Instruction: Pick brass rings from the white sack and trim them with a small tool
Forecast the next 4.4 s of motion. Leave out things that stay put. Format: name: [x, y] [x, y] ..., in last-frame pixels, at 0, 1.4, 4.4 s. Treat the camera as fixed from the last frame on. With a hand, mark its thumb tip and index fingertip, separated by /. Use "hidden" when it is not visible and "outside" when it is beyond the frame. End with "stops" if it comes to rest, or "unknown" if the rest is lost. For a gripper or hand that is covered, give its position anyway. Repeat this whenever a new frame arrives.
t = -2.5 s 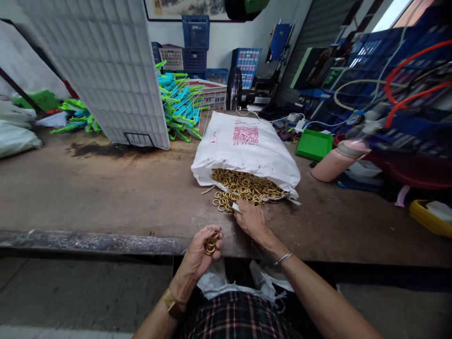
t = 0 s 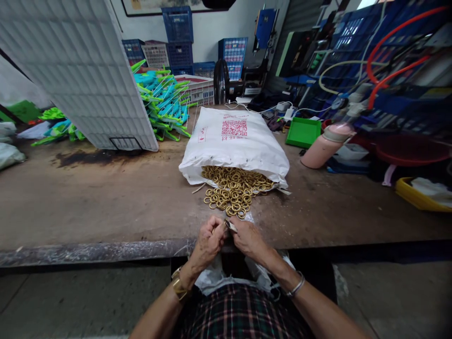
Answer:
small trimming knife: [232, 226] [229, 195] hidden
left hand: [227, 222]/[222, 231] [205, 220]/[205, 228] [226, 211]/[231, 210]
right hand: [236, 231]/[230, 229] [232, 197]/[230, 196] unknown

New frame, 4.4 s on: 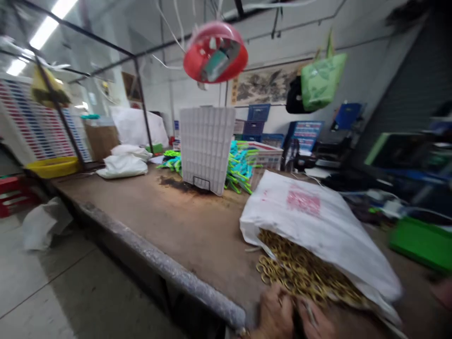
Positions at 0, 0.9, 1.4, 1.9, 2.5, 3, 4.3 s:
small trimming knife: hidden [305, 301] [297, 302] [299, 313] [281, 312] [281, 303] [290, 312]
handful of brass rings: hidden [290, 300] [288, 303] [286, 305] [285, 309] [284, 312] [277, 304]
left hand: [287, 296]/[293, 299] [293, 299]/[290, 303] [288, 301]/[285, 310] [284, 301]/[282, 311] [285, 300]/[280, 309] [287, 313]/[281, 325] [279, 300]/[270, 298]

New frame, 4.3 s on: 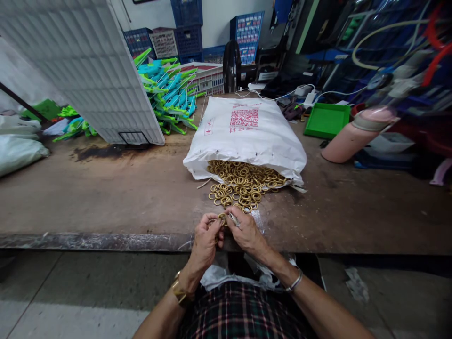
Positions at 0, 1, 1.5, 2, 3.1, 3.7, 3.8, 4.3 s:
handful of brass rings: [222, 221] [214, 229] [224, 225] [220, 223] [215, 233] [213, 230] [214, 230] [215, 235]
left hand: [222, 219]/[217, 219] [227, 222]/[225, 227] [225, 223]/[223, 227] [224, 221]/[222, 227] [215, 223]/[215, 233] [212, 221]/[214, 225] [214, 222]/[216, 227] [217, 224]/[218, 230]
right hand: [226, 218]/[223, 216] [225, 216]/[229, 225] [230, 215]/[228, 220] [233, 230]/[224, 224] [218, 221]/[219, 227] stops

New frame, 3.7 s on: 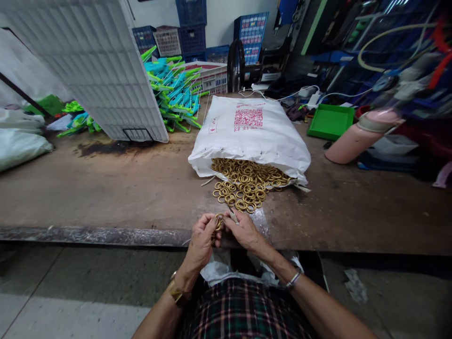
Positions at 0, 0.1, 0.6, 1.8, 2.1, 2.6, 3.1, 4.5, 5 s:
small trimming knife: [233, 217] [234, 216] [234, 216] [226, 224] [225, 224] [225, 193] [222, 192] [239, 217] [242, 211]
handful of brass rings: [218, 226] [219, 226] [221, 231] [218, 228] [217, 228] [206, 236] [206, 236] [219, 228] [227, 223]
left hand: [218, 217]/[219, 221] [220, 218]/[221, 223] [222, 220]/[223, 226] [218, 223]/[216, 228] [216, 225]/[216, 232] [208, 221]/[208, 227] [209, 219]/[210, 223] [225, 212]/[223, 214] [230, 217]/[229, 220]
right hand: [223, 216]/[224, 223] [223, 215]/[225, 223] [223, 215]/[225, 224] [228, 228]/[220, 226] [226, 227]/[222, 229] [226, 197]/[225, 193] [227, 194]/[226, 192] [229, 214]/[228, 218] [230, 212]/[232, 217]

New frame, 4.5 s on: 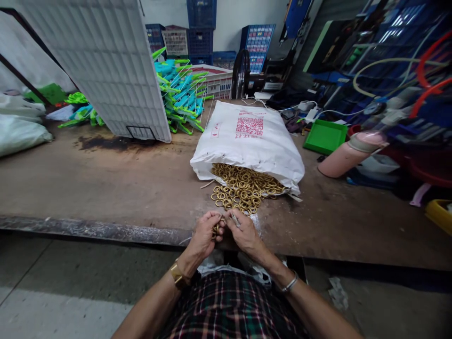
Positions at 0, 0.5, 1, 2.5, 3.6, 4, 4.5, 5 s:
small trimming knife: [235, 220] [238, 215] [239, 214] [221, 195] [233, 206] [233, 210] [233, 214] [229, 220]
handful of brass rings: [216, 230] [224, 226] [225, 227] [210, 239] [208, 224] [209, 225] [215, 224] [221, 223]
left hand: [223, 216]/[221, 217] [227, 220]/[226, 223] [228, 221]/[226, 227] [216, 220]/[218, 226] [218, 220]/[221, 213] [221, 220]/[224, 222] [224, 221]/[224, 226] [221, 219]/[219, 225]
right hand: [227, 217]/[225, 221] [228, 215]/[229, 220] [230, 213]/[231, 222] [223, 198]/[221, 194] [225, 216]/[223, 213] [223, 216]/[224, 218] [224, 213]/[226, 222] [229, 223]/[225, 226]

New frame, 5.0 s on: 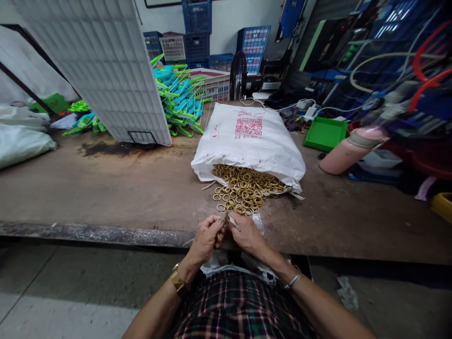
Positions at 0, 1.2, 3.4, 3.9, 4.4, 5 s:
small trimming knife: [232, 220] [265, 273] [277, 291] [272, 207] [262, 200] [270, 219]
handful of brass rings: [223, 223] [219, 284] hidden hidden hidden hidden
left hand: [223, 219]/[222, 226] [230, 265]/[224, 273] unknown
right hand: [231, 223]/[228, 226] [268, 276]/[257, 267] [274, 290]/[267, 280] [269, 206]/[265, 203] [262, 200]/[260, 200] [262, 215]/[259, 215]

